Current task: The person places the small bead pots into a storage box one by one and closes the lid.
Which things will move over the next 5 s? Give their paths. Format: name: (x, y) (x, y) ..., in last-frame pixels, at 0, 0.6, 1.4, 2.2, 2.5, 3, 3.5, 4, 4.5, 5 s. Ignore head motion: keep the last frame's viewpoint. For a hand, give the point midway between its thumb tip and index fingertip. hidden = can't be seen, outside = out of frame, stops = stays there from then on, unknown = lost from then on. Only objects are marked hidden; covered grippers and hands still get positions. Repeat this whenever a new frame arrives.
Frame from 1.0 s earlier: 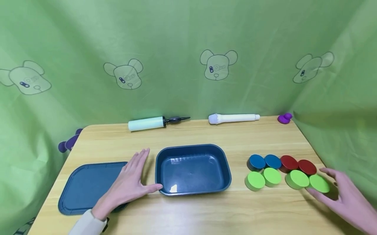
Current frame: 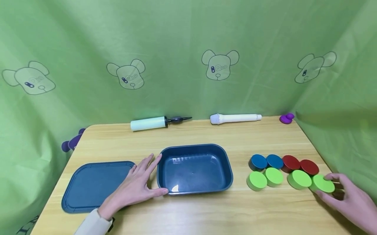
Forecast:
green bead pot: (322, 185) (330, 173) (312, 156) (275, 145) (257, 144) (230, 149) (215, 152) (198, 158) (186, 160) (178, 162)
right hand: (327, 185) (336, 176) (318, 159) (283, 145) (265, 146) (239, 151) (223, 153) (206, 159) (194, 161) (186, 163)

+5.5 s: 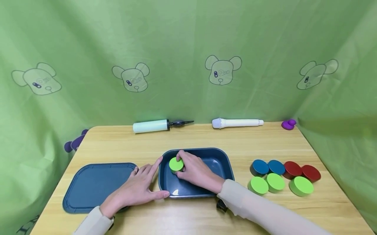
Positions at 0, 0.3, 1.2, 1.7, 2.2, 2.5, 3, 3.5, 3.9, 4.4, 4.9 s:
right hand: (186, 166) (185, 165) (189, 160) (204, 153) (218, 150) (231, 148) (254, 150) (275, 151) (291, 157) (303, 171) (310, 181)

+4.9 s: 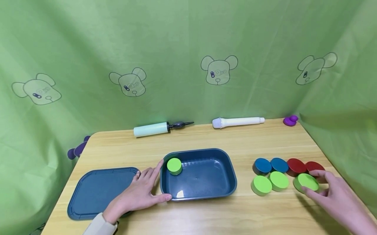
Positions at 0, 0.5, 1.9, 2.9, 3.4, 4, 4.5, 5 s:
green bead pot: (306, 183) (306, 183) (310, 180) (285, 160) (271, 155) (254, 150) (238, 150) (222, 152)
right hand: (314, 178) (312, 179) (314, 175) (291, 158) (277, 152) (262, 148) (248, 147) (231, 150)

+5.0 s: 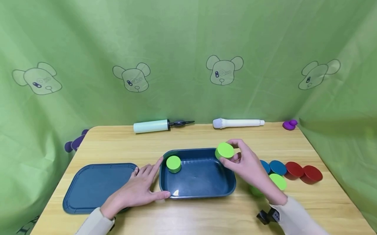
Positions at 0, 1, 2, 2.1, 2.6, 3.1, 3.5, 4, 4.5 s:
green bead pot: (225, 152) (199, 160) (190, 163) stops
right hand: (232, 151) (207, 158) (198, 161) (198, 161) (200, 160) (198, 159) (207, 154) (234, 152) (261, 160)

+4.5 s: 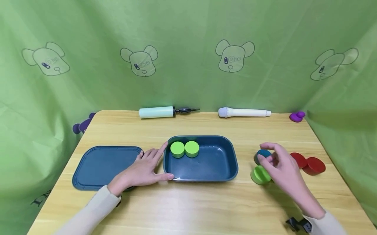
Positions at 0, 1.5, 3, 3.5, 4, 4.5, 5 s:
green bead pot: hidden (279, 173) (280, 159) (261, 156) (246, 152) (230, 149) (217, 148)
right hand: (267, 150) (283, 169) (285, 157) (269, 153) (253, 151) (237, 148) (225, 147)

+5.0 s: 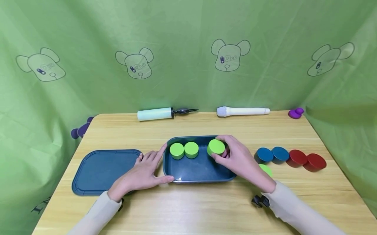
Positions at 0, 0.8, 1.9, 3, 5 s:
green bead pot: (216, 148) (207, 148) stops
right hand: (223, 146) (216, 151) (220, 147) (257, 157) (271, 167)

